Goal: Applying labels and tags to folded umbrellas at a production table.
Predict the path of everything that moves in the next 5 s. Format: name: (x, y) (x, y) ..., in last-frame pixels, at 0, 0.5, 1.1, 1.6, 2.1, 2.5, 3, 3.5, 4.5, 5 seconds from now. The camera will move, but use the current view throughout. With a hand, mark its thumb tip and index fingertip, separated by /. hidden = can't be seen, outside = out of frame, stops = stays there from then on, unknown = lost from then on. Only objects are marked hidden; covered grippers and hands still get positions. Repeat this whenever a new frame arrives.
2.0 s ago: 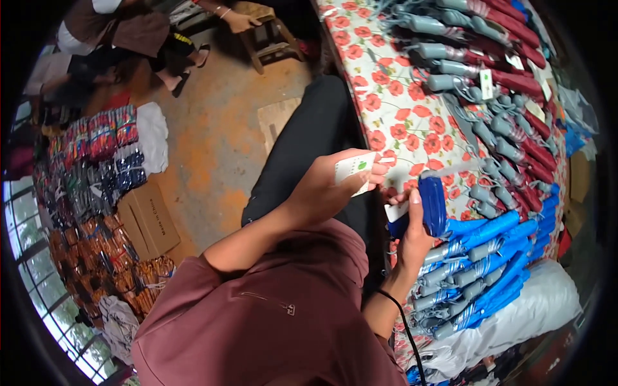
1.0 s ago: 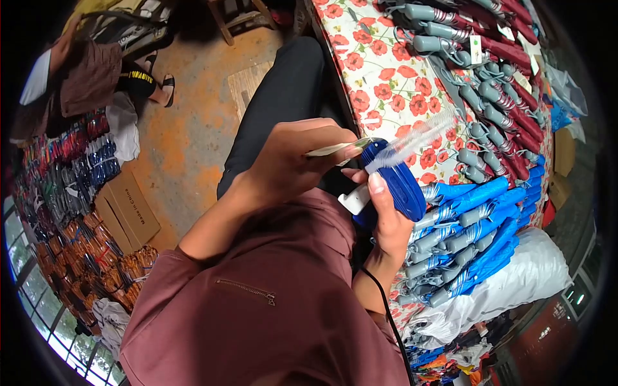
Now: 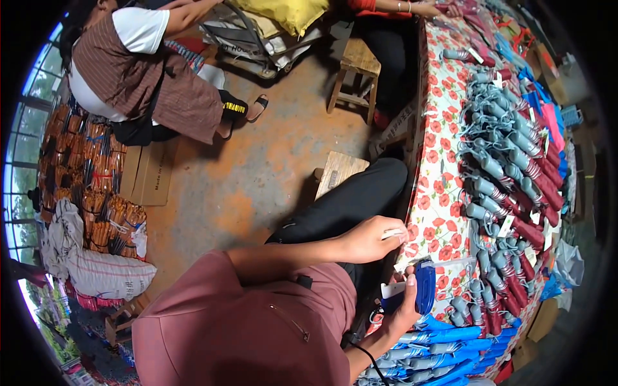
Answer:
blue tagging gun: (420, 289) (420, 278) (418, 272) (419, 253) (425, 224) (423, 205) (422, 181) (423, 196) (396, 293) (419, 292)
stack of white paper tags: (392, 234) (390, 211) (365, 180) (377, 190) (380, 176) (387, 160) (388, 150) (387, 145) hidden hidden
single white paper tag: (404, 262) (402, 255) (396, 247) hidden hidden hidden hidden hidden hidden hidden
left hand: (402, 245)/(404, 246) (405, 220)/(404, 230) (373, 182)/(373, 183) (375, 192)/(378, 190) (379, 180)/(381, 180) (385, 164)/(386, 166) (388, 152)/(390, 157) (393, 149)/(397, 153) (489, 260)/(495, 258) (489, 257)/(484, 255)
right hand: (414, 278)/(415, 270) (410, 268)/(410, 261) (410, 261)/(409, 253) (413, 240)/(411, 236) (417, 213)/(413, 211) (415, 194)/(412, 195) (414, 170)/(413, 175) (417, 184)/(416, 191) (391, 284)/(400, 285) (414, 286)/(410, 286)

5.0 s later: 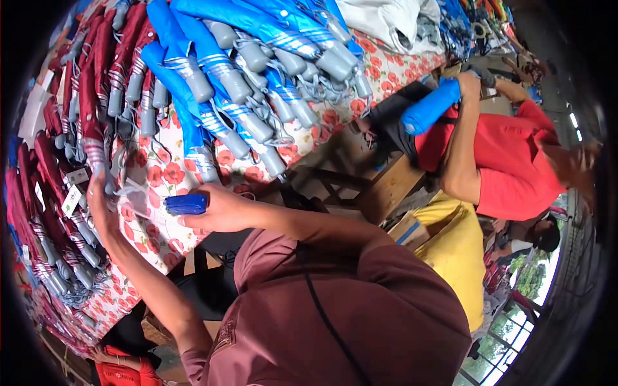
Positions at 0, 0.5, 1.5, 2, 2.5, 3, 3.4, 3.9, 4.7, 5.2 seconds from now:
blue tagging gun: (187, 204) (208, 189) (121, 171) (152, 187) (194, 191) (192, 206) (193, 208) (189, 220) (181, 200) (191, 197)
stack of white paper tags: hidden hidden (219, 271) (234, 278) (190, 272) (175, 246) (178, 248) (184, 249) (179, 247) hidden
maroon folded umbrella: (94, 135) (153, 212) (179, 223) (177, 227) (165, 233) (165, 224) (162, 226) (162, 226) (163, 227) (164, 217)
single white paper tag: hidden hidden (119, 191) (142, 206) (187, 212) (189, 226) (190, 231) (187, 240) (180, 226) (176, 214)
left hand: (99, 173)/(106, 167) (194, 256)/(182, 259) (225, 258)/(212, 260) (209, 267)/(213, 256) (184, 259)/(179, 259) (177, 234)/(176, 239) (177, 240)/(173, 239) (187, 242)/(174, 237) (180, 236)/(173, 235) (226, 236)/(206, 241)
right hand: (190, 225)/(194, 219) (203, 214)/(196, 206) (122, 189)/(127, 183) (144, 201)/(147, 194) (190, 203)/(187, 200) (191, 218)/(187, 214) (192, 220)/(191, 218) (178, 225)/(189, 229) (166, 192)/(186, 210) (182, 200)/(190, 211)

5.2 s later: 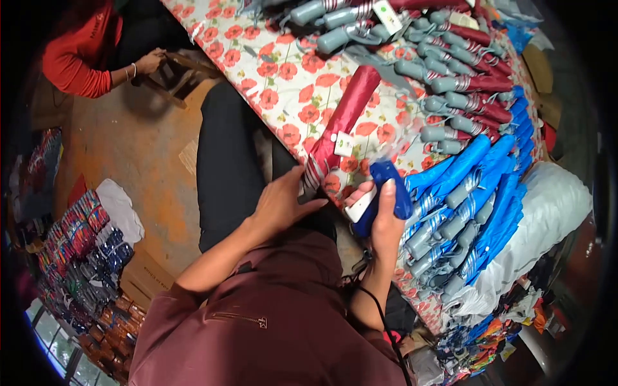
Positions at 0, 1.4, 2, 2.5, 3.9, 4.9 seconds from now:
blue tagging gun: (388, 192) (348, 170) (373, 203) (379, 226) (386, 222) (395, 243)
left hand: (319, 202)/(307, 173) (288, 150)/(291, 152) (296, 110)/(299, 108) (291, 112)/(292, 114) (277, 118)/(281, 121) (336, 194)/(331, 175)
right hand: (388, 183)/(368, 181) (337, 176)/(337, 170) (349, 211)/(349, 213) (359, 232)/(355, 234) (362, 231)/(362, 229) (379, 238)/(364, 236)

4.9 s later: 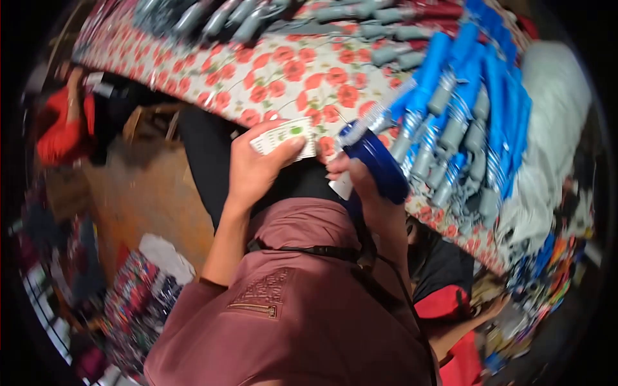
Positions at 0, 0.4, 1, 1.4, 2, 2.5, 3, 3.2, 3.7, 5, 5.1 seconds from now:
blue tagging gun: (373, 165) (362, 166) (348, 153) (370, 138) (384, 145) (360, 122) (355, 122) (383, 131) (347, 131) (327, 129) (333, 131)
stack of white paper tags: (285, 139) (291, 148) (286, 154) (292, 111) (336, 32) (271, 148) (268, 146) (279, 122) (286, 119) (285, 128) (287, 126)
maroon folded umbrella: hidden hidden hidden hidden (372, 16) (304, 82) (293, 102) (296, 101) stops
single white paper tag: hidden hidden hidden (337, 131) hidden hidden (333, 111) (362, 114) (319, 132) (298, 131) (306, 126)
left hand: (294, 143)/(287, 131) (301, 148)/(296, 136) (298, 154)/(304, 140) (304, 108)/(308, 103) (338, 40)/(330, 24) (286, 146)/(275, 143) (285, 145)/(276, 139) (294, 122)/(287, 119) (300, 119)/(295, 118) (294, 128)/(296, 116) (296, 127)/(298, 116)
right hand: (349, 166)/(337, 171) (338, 169)/(330, 151) (327, 154)/(323, 137) (346, 139)/(350, 127) (369, 143)/(368, 140) (344, 118)/(344, 112) (351, 113)/(337, 115) (382, 117)/(370, 116) (339, 125)/(334, 121) (325, 109)/(312, 134) (334, 106)/(320, 131)

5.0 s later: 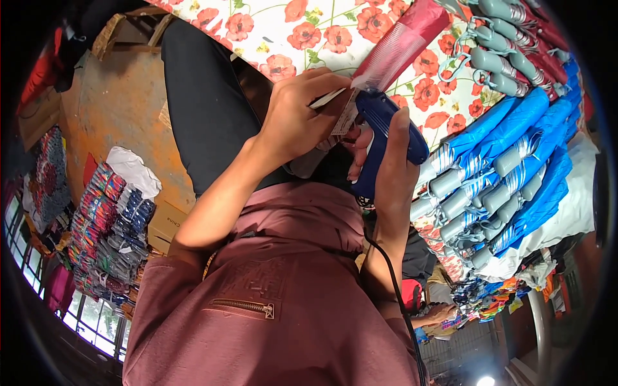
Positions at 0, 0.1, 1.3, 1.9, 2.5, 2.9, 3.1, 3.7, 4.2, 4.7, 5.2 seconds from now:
blue tagging gun: (388, 133) (396, 142) (431, 144) (428, 145) (412, 146) (392, 194) (381, 212) (375, 215) (400, 195) (392, 190) (453, 190)
stack of white paper tags: (326, 98) (330, 97) (218, 43) hidden (240, 77) (265, 110) (270, 148) (275, 177) (210, 146) (219, 131) (454, 58)
single white paper tag: (346, 114) (357, 110) outside hidden hidden hidden hidden hidden hidden hidden hidden
left hand: (339, 104)/(350, 90) (343, 103)/(351, 91) (260, 46)/outside unknown
right hand: (402, 112)/(361, 122) (418, 120)/(374, 123) (444, 128)/(410, 115) (436, 133)/(410, 125) (401, 134)/(382, 125) (367, 191)/(351, 165) (355, 218)/(349, 172) (339, 214)/(340, 166) (372, 197)/(372, 147) (380, 195)/(344, 144) (444, 182)/(441, 160)

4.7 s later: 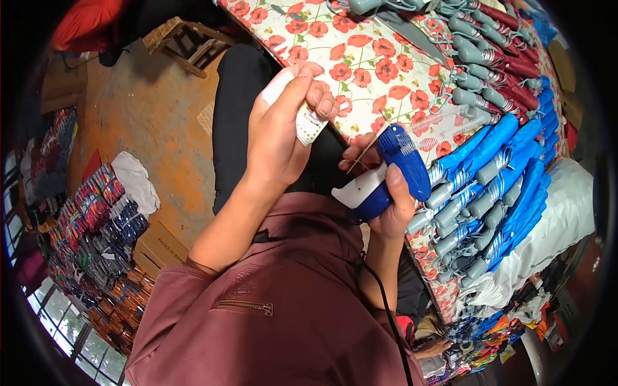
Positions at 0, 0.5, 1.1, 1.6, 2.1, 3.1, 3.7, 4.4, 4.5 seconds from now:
blue tagging gun: (398, 168) (442, 193) (444, 192) (416, 166) (429, 188) (392, 169) (398, 173) (419, 167) (419, 171)
stack of white paper tags: (293, 104) (437, 96) (442, 105) (313, 173) (362, 138) (349, 143) (349, 141) (325, 167) (319, 162)
maroon folded umbrella: hidden (496, 111) (490, 117) (387, 120) (388, 121) (390, 119) (392, 114) stops
single white paper tag: (367, 148) hidden hidden (393, 142) (414, 166) (363, 149) (370, 149) (388, 141) (393, 118)
left hand: (308, 74)/(321, 70) (445, 102)/(447, 94) (445, 117)/(437, 106) (319, 176)/(315, 160) (371, 140)/(367, 127) (363, 141)/(370, 133) (360, 139)/(367, 133) (331, 173)/(324, 160) (331, 171)/(326, 156)
right hand: (391, 168)/(364, 139) (435, 184)/(431, 170) (438, 183)/(432, 173) (408, 158)/(405, 149) (422, 169)/(424, 164) (390, 153)/(374, 152) (416, 156)/(378, 166) (427, 156)/(406, 151) (418, 160)/(399, 160)

